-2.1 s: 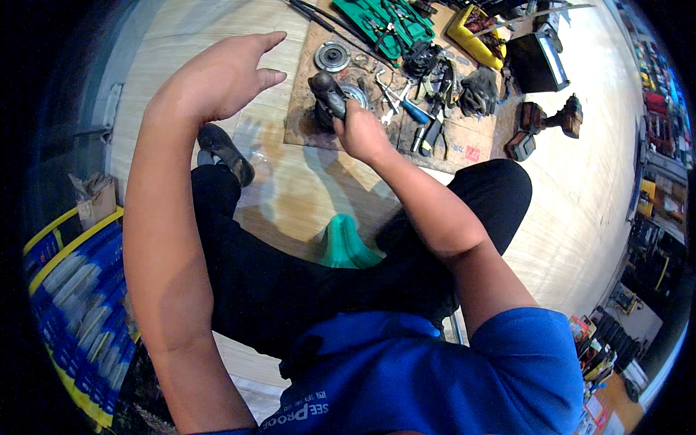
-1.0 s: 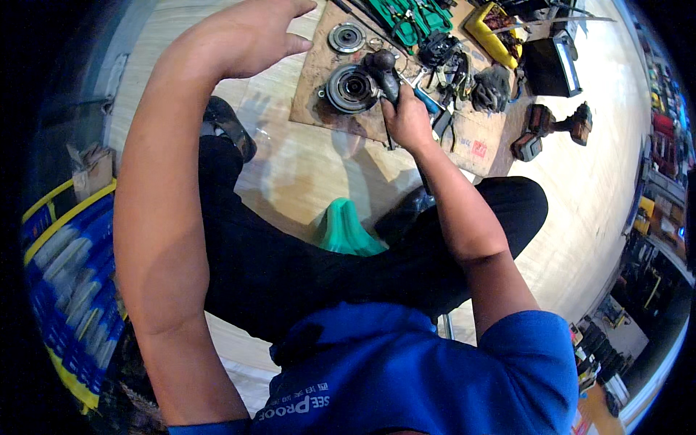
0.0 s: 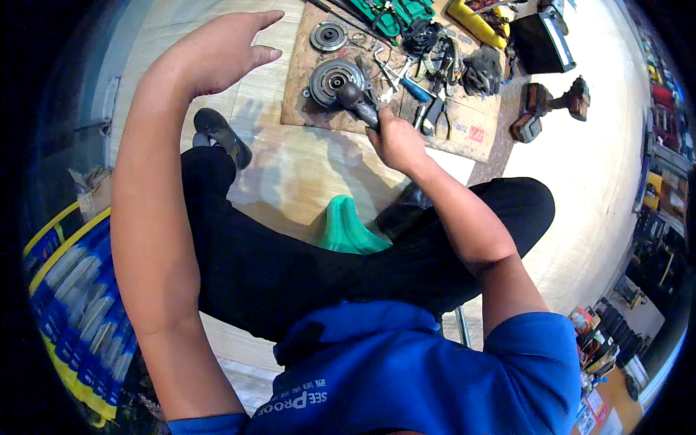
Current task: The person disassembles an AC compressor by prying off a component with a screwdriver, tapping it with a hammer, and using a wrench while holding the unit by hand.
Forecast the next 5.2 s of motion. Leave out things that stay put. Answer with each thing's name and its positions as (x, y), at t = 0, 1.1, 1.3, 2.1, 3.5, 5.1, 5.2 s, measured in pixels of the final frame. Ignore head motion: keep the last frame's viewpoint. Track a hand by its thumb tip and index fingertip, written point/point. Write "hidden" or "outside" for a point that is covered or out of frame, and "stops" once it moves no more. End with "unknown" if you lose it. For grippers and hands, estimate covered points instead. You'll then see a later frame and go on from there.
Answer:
AC compressor with pulley: (333, 85) (333, 85) (333, 85) (333, 85) (333, 87) (348, 90) (347, 89)
ball-peen hammer: (370, 115) (345, 97) (364, 75) (391, 80) (478, 81) (392, 115) (394, 114)
left hand: (270, 52)/(274, 13) (256, 49)/(259, 14) (253, 48)/(257, 12) (278, 67)/(287, 37) (330, 87)/(325, 70) (327, 85)/(319, 82) (326, 88)/(318, 85)
right hand: (371, 131)/(384, 122) (343, 108)/(356, 98) (354, 89)/(370, 84) (381, 89)/(395, 88) (463, 79)/(468, 85) (381, 122)/(397, 125) (382, 122)/(398, 125)

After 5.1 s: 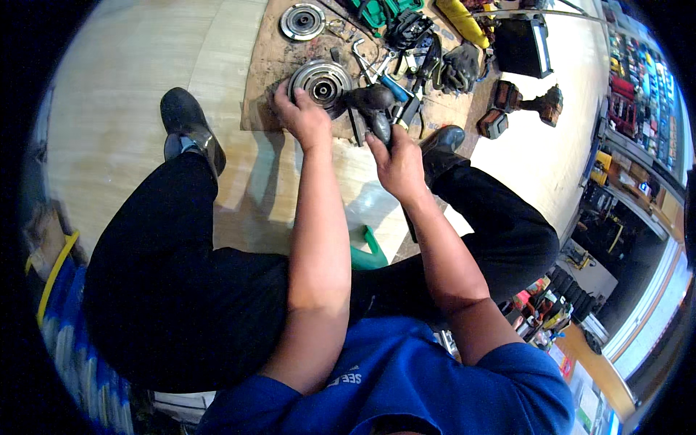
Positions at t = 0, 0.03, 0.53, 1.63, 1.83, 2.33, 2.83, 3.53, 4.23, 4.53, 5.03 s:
ball-peen hammer: (382, 129) (384, 129) (385, 133) (376, 141) (369, 147) (363, 148) (383, 132) (370, 147) (355, 144) (371, 110) (353, 94)
left hand: (299, 86)/(287, 80) (298, 89)/(286, 84) (294, 85)/(281, 78) (286, 87)/(286, 78) (286, 87)/(289, 77) (287, 86)/(287, 76) (310, 100)/(294, 104) (291, 92)/(295, 99) (292, 94)/(297, 99) (311, 90)/(298, 102) (312, 90)/(301, 100)
right hand: (370, 138)/(386, 140) (371, 138)/(386, 140) (370, 140)/(386, 141) (365, 150)/(380, 151) (358, 156)/(374, 154) (352, 156)/(369, 153) (375, 138)/(383, 143) (360, 155)/(374, 154) (351, 155)/(367, 150) (362, 118)/(371, 123) (342, 99)/(358, 101)

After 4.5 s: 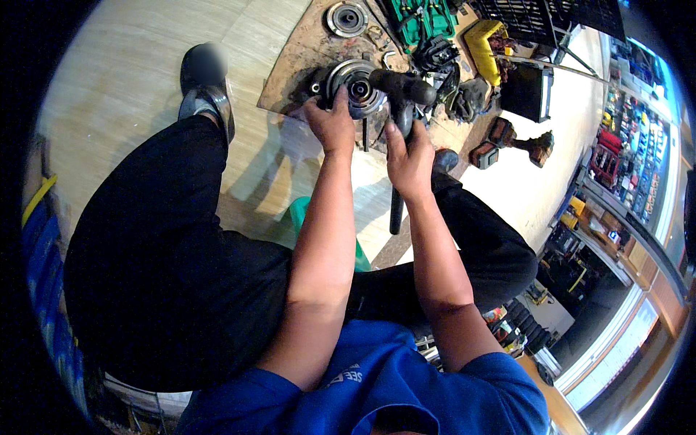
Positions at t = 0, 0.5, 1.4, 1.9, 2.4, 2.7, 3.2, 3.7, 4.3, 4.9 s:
AC compressor with pulley: (352, 88) (351, 89) (362, 89) (352, 87) (344, 86) (345, 87) (342, 88) (337, 91) (336, 90) (341, 91)
ball-peen hammer: (403, 120) (389, 101) (425, 142) (409, 132) (402, 132) (396, 138) (416, 130) (416, 98) (400, 123) (400, 123)
left hand: (340, 87)/(321, 95) (342, 87)/(325, 94) (342, 85)/(325, 97) (333, 82)/(320, 91) (330, 78)/(319, 88) (329, 78)/(319, 90) (320, 75)/(314, 86) (305, 82)/(307, 87) (317, 81)/(321, 80) (317, 78)/(323, 78)
right hand: (391, 125)/(396, 131) (376, 103)/(388, 109) (410, 144)/(410, 153) (398, 136)/(404, 146) (391, 133)/(399, 144) (387, 142)/(394, 149) (405, 137)/(412, 142) (410, 109)/(415, 105) (338, 125)/(357, 56) (343, 117)/(352, 58)

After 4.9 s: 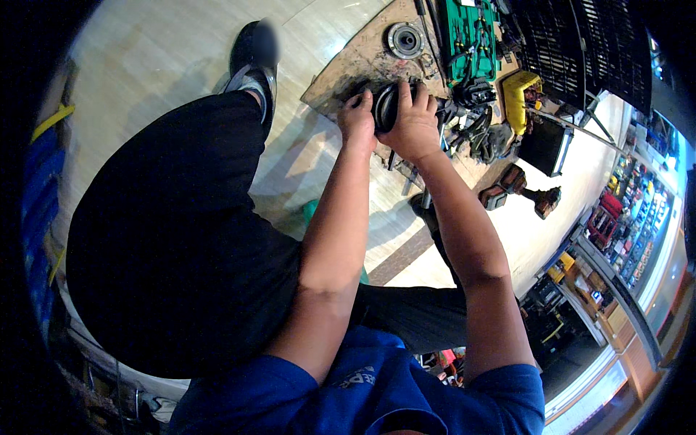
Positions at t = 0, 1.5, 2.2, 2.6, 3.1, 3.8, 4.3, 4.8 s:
AC compressor with pulley: (385, 108) (387, 98) (380, 96) (373, 99) (385, 107) (384, 101) (383, 103) (365, 93)
left hand: (365, 89)/(368, 90) (377, 126)/(408, 76) (371, 121)/(409, 82) (372, 124)/(406, 81) (372, 130)/(416, 100) (385, 90)/(374, 72) (380, 93)/(376, 75) (355, 47)/(347, 52)
right hand: (381, 133)/(405, 80) (395, 102)/(376, 100) (385, 97)/(372, 97) (374, 101)/(355, 108) (394, 107)/(369, 108) (387, 112)/(390, 123) (392, 116)/(393, 122) (367, 127)/(400, 114)

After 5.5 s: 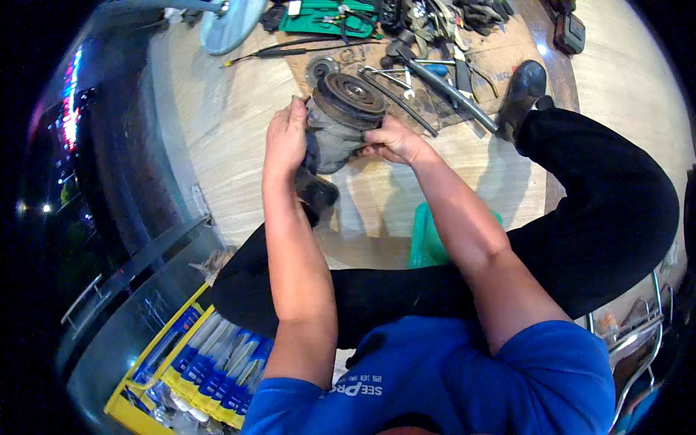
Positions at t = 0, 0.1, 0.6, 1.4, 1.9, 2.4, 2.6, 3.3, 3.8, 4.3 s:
AC compressor with pulley: (340, 123) (333, 138) (348, 221) (337, 226) (362, 200) (367, 222) (372, 232) (391, 221) (388, 214) (388, 216)
flat steel pry bar: (400, 103) (400, 103) (400, 103) (385, 95) (396, 82) (344, 215) (341, 264) (323, 269) (321, 251) (314, 250)
left hand: (297, 96)/(308, 103) (269, 110)/(287, 110) (280, 227)/(336, 179) (290, 230)/(325, 192) (304, 209)/(337, 175) (308, 216)/(361, 174) (313, 222)/(372, 182) (330, 206)/(387, 174) (330, 202)/(386, 171) (336, 199)/(386, 173)
right hand: (361, 132)/(351, 118) (370, 136)/(350, 126) (353, 184)/(382, 210) (416, 114)/(421, 107) (417, 97)/(424, 94) (458, 182)/(453, 155) (439, 195)/(446, 170) (444, 226)/(457, 201) (452, 214)/(445, 188) (442, 205)/(456, 183)

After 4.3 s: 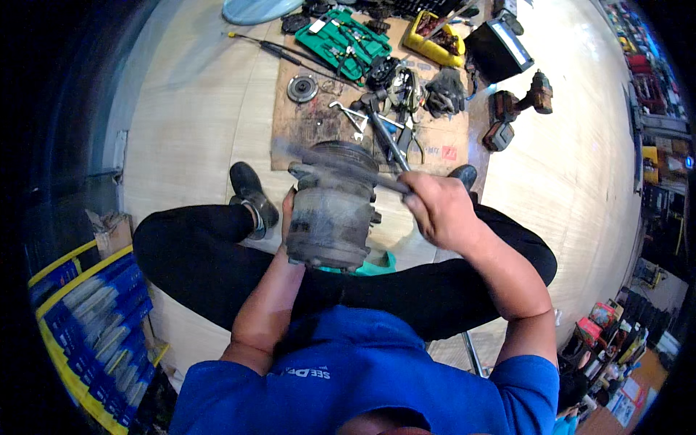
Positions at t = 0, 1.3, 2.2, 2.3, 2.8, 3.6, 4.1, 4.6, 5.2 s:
AC compressor with pulley: (332, 210) (350, 229) (347, 214) (340, 209) (342, 212) (346, 213) (344, 208) stops
flat steel pry bar: (350, 170) (349, 148) (359, 133) (358, 150) (375, 150) (366, 160) (380, 144) (365, 144) (363, 144)
left hand: (294, 183)/(341, 176) (306, 193)/(356, 191) (301, 187)/(364, 183) (297, 181)/(356, 175) (302, 179)/(359, 177) (306, 179)/(355, 171) (302, 179)/(348, 168) (308, 177)/(353, 169) (307, 175)/(353, 166)
right hand: (398, 193)/(408, 184) (371, 180)/(400, 181) (392, 174)/(390, 151) (400, 187)/(390, 155) (432, 181)/(401, 151) (419, 187)/(391, 162) (425, 173)/(397, 143) (416, 178)/(387, 154) (413, 180)/(388, 152)

